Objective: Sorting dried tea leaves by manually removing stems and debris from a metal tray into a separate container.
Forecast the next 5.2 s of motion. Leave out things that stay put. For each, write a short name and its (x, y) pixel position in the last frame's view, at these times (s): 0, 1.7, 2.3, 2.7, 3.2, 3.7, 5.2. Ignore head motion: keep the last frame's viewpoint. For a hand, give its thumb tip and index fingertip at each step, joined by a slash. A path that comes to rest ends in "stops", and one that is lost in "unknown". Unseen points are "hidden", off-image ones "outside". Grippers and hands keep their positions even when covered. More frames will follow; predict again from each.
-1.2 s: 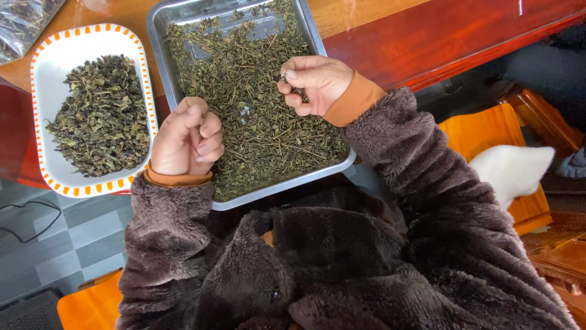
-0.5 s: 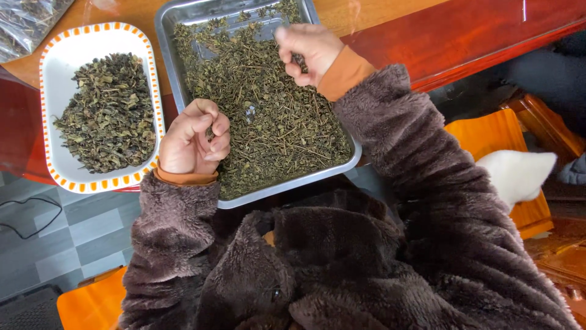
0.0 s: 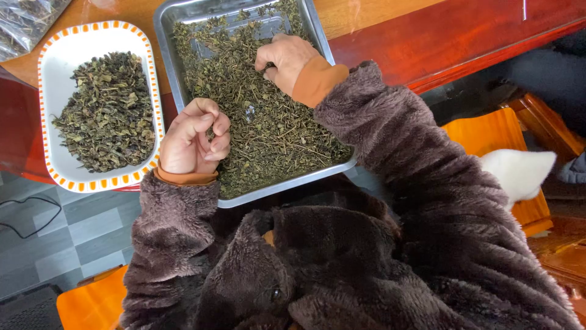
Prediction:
left hand: (212, 121)/(212, 114) outside (241, 98)/(227, 72) (260, 133)/(265, 116) (257, 157)/(269, 142) (259, 154)/(264, 142) (235, 149)/(236, 150)
right hand: (266, 72)/(260, 71) outside (302, 50)/(297, 12) (303, 50)/(298, 14) (301, 50)/(291, 25) (271, 83)/(258, 93) (288, 106)/(284, 109)

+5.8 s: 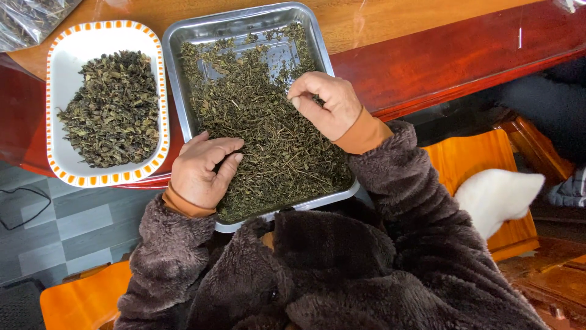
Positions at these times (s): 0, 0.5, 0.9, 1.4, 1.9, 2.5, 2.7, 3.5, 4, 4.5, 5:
left hand: (238, 154)/(240, 148) (228, 165)/(233, 159) (232, 179)/(236, 171) (231, 163)/(232, 150) (238, 136)/(236, 122) (261, 103)/(258, 98) (262, 100)/(257, 100) (246, 86)/(252, 82) (253, 90)/(260, 90) (261, 105)/(260, 98) (259, 98)/(260, 97)
right hand: (293, 94)/(289, 99) (264, 87)/(274, 98) (132, 86)/(101, 66) (270, 115)/(254, 110) (300, 86)/(293, 86) (302, 82)/(298, 81) (333, 84)/(329, 85) (317, 109)/(320, 109) (296, 74)/(294, 71) (279, 97)/(277, 88) (305, 66)/(306, 70)

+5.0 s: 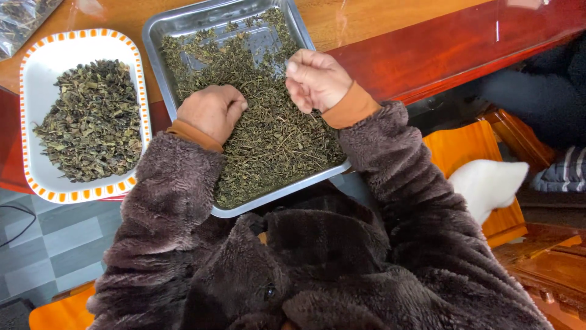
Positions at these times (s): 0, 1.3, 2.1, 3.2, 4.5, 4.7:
left hand: (243, 101)/(244, 101) (218, 95)/(224, 86) (234, 97)/(239, 86) (244, 106)/(245, 105) (221, 108)/(229, 103) (223, 108)/(229, 103)
right hand: (287, 68)/(288, 72) (265, 117)/(263, 123) (264, 108)/(267, 114) (273, 119)/(259, 124) (277, 117)/(271, 115) (273, 108)/(276, 112)

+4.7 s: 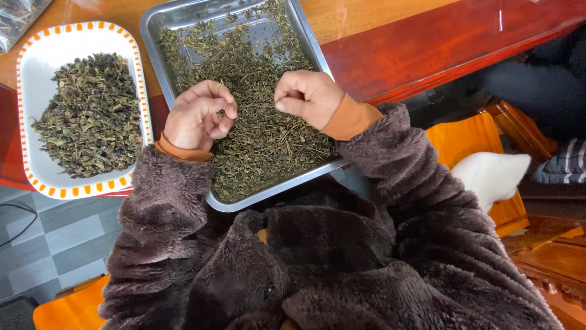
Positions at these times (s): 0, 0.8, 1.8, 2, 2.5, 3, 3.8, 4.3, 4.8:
left hand: (224, 103)/(230, 97) (225, 102)/(231, 95) (272, 131)/(267, 135) (264, 119)/(263, 125) (243, 112)/(242, 112) (238, 104)/(237, 114) (230, 98)/(231, 109) (234, 100)/(234, 109) (240, 98)/(244, 107)
right hand: (275, 102)/(278, 106) (286, 99)/(278, 96) (316, 89)/(314, 94) (307, 101)/(301, 103) (278, 122)/(274, 128) (273, 125)/(273, 129) (276, 111)/(275, 113) (259, 128)/(258, 135) (303, 97)/(308, 90)

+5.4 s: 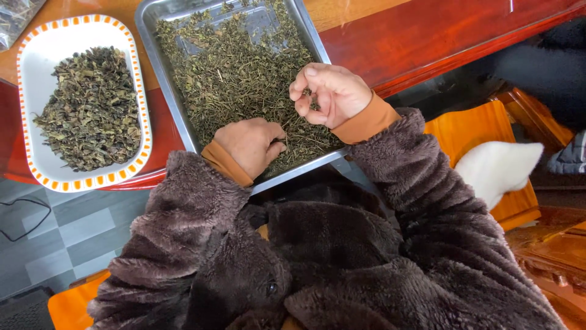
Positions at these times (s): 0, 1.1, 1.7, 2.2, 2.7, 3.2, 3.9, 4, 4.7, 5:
small bunch of dried tea leaves: (312, 100) hidden (275, 89) hidden hidden hidden hidden (298, 73) hidden hidden
left hand: (284, 146)/(281, 140) (227, 92)/(235, 96) (191, 85)/(196, 96) (209, 102)/(215, 93) stops
right hand: (305, 74)/(300, 89) (275, 115)/(270, 115) (271, 99)/(258, 91) (324, 88)/(319, 83) (288, 85)/(281, 79) (274, 52)/(268, 48) (279, 53)/(283, 63) (277, 50)/(285, 64) (276, 90)/(265, 84) (275, 92)/(273, 87)

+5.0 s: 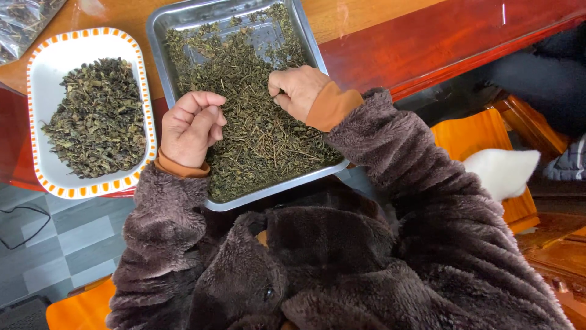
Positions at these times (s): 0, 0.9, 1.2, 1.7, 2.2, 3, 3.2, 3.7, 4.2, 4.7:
small bunch of dried tea leaves: hidden (296, 81) (296, 81) (295, 82) (300, 100) (304, 108) (304, 107) hidden hidden hidden
left hand: (214, 108)/(222, 101) (219, 90)/(228, 86) (234, 94)/(233, 87) (261, 123)/(266, 117) (220, 83)/(219, 72) (250, 118)/(256, 116) (247, 120)/(252, 116) (222, 111)/(227, 107) stops
right hand: (276, 99)/(274, 95) (273, 70)/(271, 68) (267, 87)/(264, 83) (277, 65)/(280, 73) (283, 88)/(278, 89) (290, 95)/(283, 94) (289, 90)/(284, 91) (252, 109)/(248, 108) (239, 120)/(238, 117) (243, 108)/(242, 111)

